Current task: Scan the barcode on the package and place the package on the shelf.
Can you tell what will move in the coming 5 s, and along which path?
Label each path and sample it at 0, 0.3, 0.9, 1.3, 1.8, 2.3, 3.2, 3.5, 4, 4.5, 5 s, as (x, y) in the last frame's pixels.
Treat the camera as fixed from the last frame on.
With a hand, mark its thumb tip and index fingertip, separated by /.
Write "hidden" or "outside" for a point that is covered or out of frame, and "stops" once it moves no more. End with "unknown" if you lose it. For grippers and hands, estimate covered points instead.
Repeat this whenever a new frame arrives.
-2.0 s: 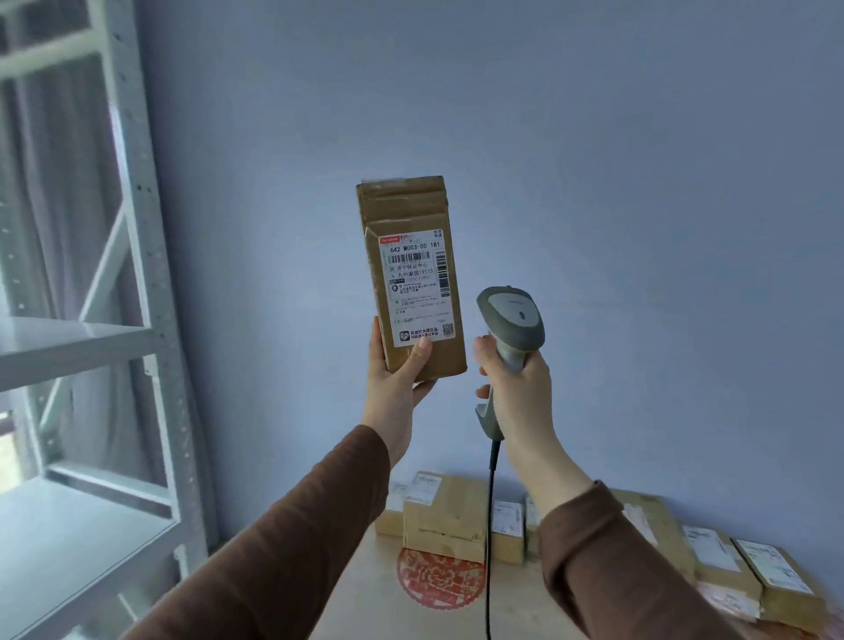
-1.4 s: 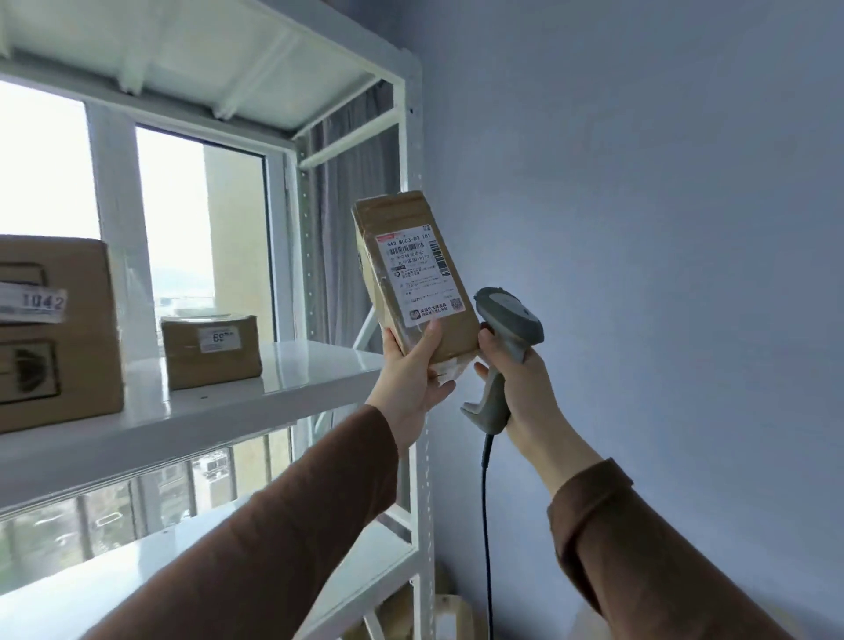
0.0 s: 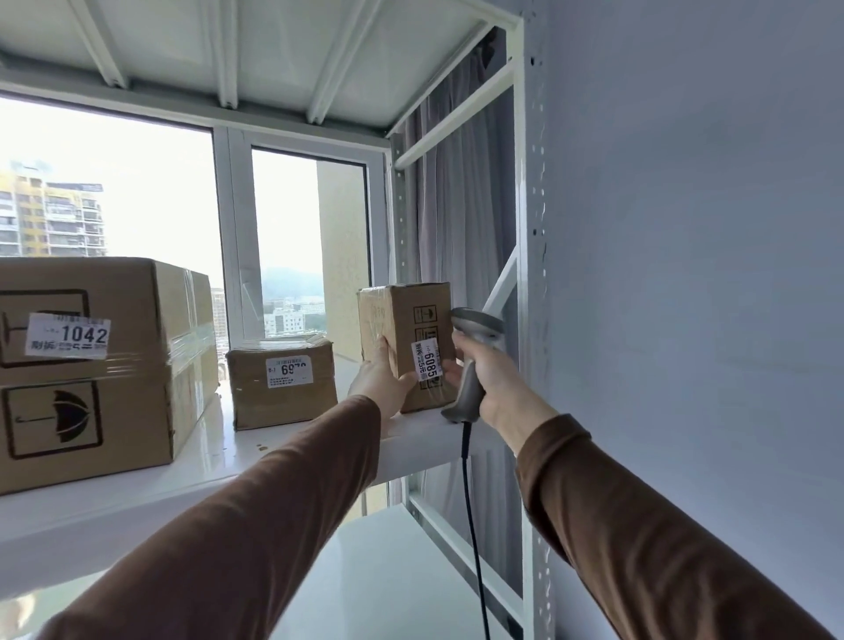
gray corded barcode scanner: (475, 348) (451, 346) (529, 361) outside hidden hidden hidden hidden hidden hidden hidden
left hand: (415, 372)/(378, 333) (399, 373)/(370, 337) (436, 383)/(427, 361) (703, 583)/(682, 541) unknown
right hand: (447, 336)/(446, 343) (426, 339)/(425, 346) (499, 360)/(501, 369) (805, 562)/(808, 548) unknown

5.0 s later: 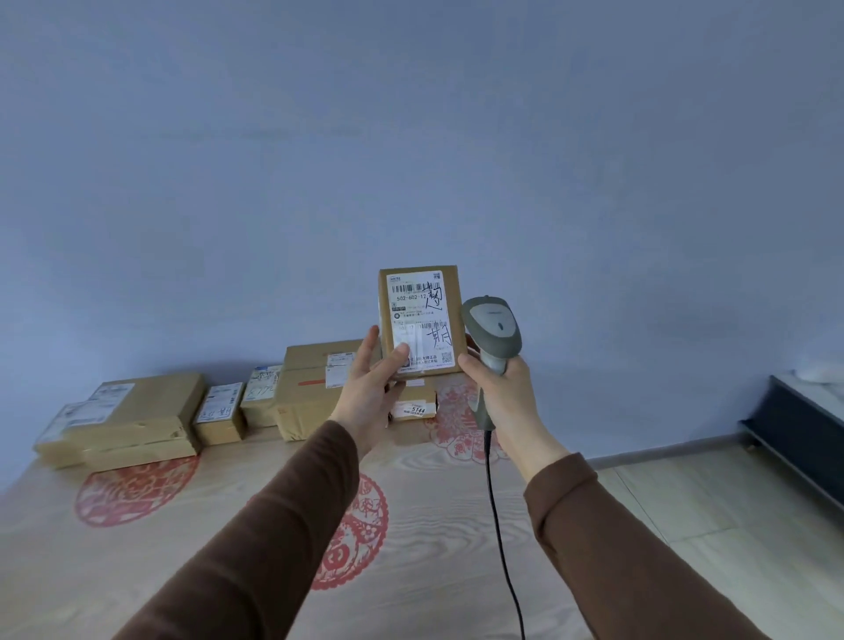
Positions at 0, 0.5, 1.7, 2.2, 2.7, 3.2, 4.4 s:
gray corded barcode scanner: (492, 343) (435, 358) (429, 358) (126, 482) hidden hidden hidden
small cardboard package with handwritten label: (422, 321) (385, 312) (349, 325) outside hidden hidden hidden
left hand: (411, 350)/(387, 325) (377, 358)/(352, 315) (344, 371)/(307, 328) outside unknown
right hand: (458, 355)/(466, 337) (398, 364)/(410, 350) (391, 364)/(401, 362) (59, 526)/(82, 518) unknown

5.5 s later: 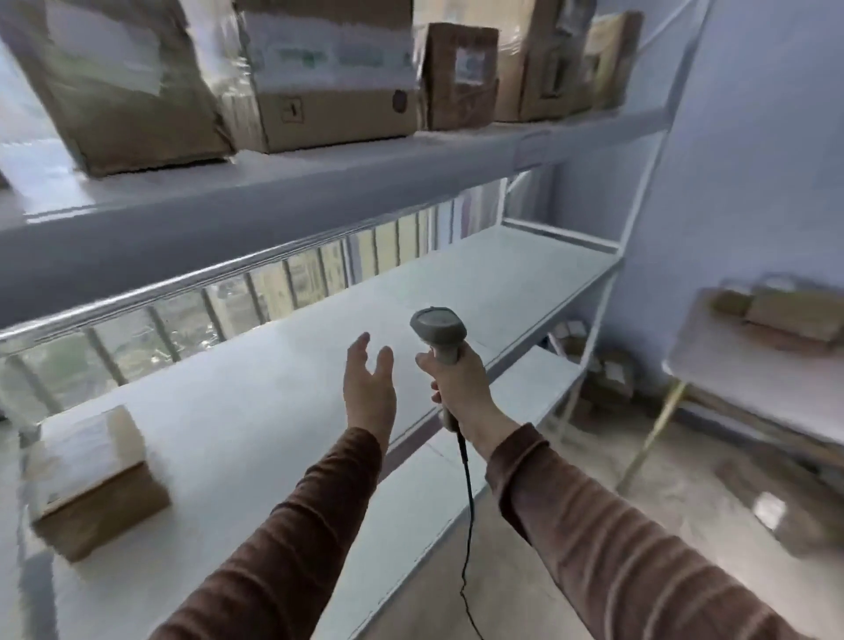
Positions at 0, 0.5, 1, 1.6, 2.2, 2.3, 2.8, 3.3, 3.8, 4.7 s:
gray corded barcode scanner: (442, 340) outside outside outside outside outside outside outside outside outside
left hand: (386, 349)/(370, 332) (752, 362)/(732, 350) outside outside outside outside outside outside outside outside
right hand: (420, 355)/(428, 353) (825, 363)/(836, 367) outside outside outside outside outside outside outside outside

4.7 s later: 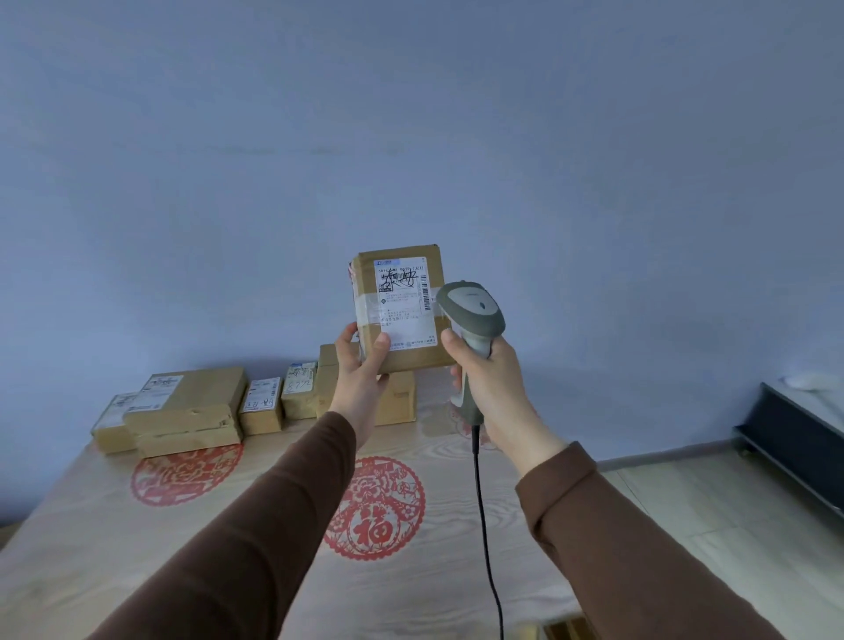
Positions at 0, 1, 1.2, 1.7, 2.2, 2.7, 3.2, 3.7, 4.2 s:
gray corded barcode scanner: (471, 330) (460, 325) (453, 322) (380, 342) outside hidden hidden hidden hidden
taped cardboard package with 5744 sticker: (400, 307) (412, 308) (401, 309) (255, 339) outside hidden hidden hidden hidden
left hand: (387, 338)/(365, 321) (412, 338)/(381, 319) (400, 337)/(368, 319) (247, 379)/(202, 372) outside unknown
right hand: (447, 330)/(453, 335) (433, 317)/(440, 317) (425, 319)/(434, 318) (339, 354)/(356, 344) outside unknown

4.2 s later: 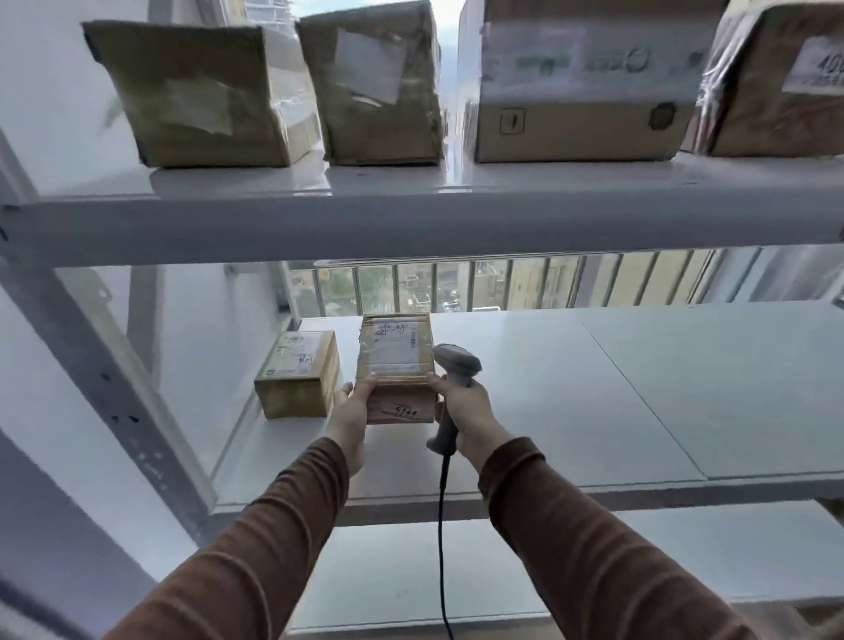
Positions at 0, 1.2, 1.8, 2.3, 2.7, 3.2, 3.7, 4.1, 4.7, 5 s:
gray corded barcode scanner: (455, 375) (661, 400) hidden hidden hidden hidden hidden hidden hidden hidden
taped cardboard package with 5744 sticker: (397, 366) (375, 369) hidden hidden hidden hidden hidden hidden hidden hidden
left hand: (380, 374)/(374, 381) (571, 365)/(546, 341) outside unknown
right hand: (429, 375)/(435, 381) (622, 391)/(635, 399) unknown

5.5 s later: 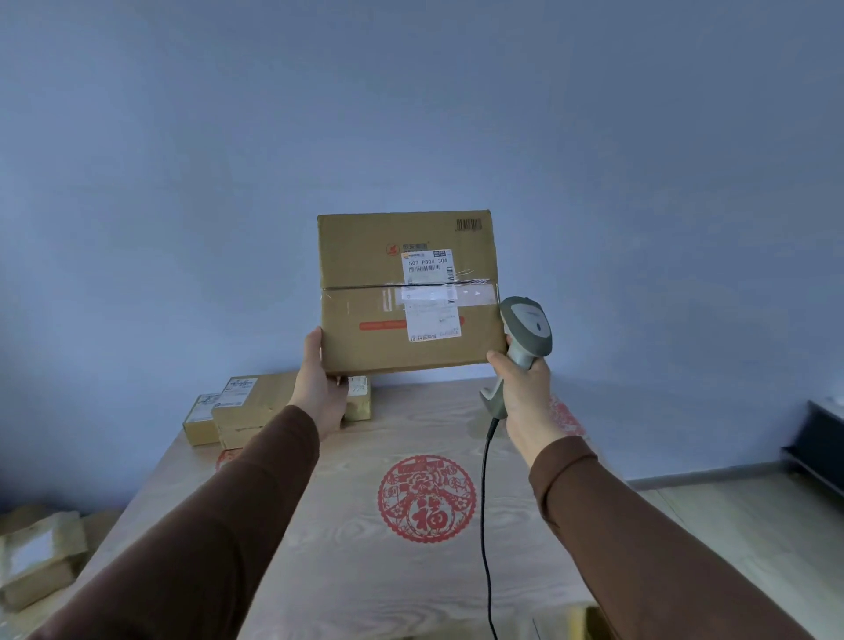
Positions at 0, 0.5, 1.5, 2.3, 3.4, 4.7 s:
gray corded barcode scanner: (524, 343) (531, 328) (502, 306) (432, 294) (444, 284) hidden
large cardboard box with red stripe: (409, 292) (406, 275) (381, 272) (385, 274) (330, 271) hidden
left hand: (328, 325)/(345, 336) (342, 319)/(344, 316) (316, 319)/(314, 309) (320, 320)/(308, 307) (261, 326)/(254, 314) unknown
right hand: (491, 353)/(502, 341) (496, 340)/(507, 328) (471, 311)/(486, 307) (414, 296)/(425, 304) (416, 289)/(427, 287) unknown

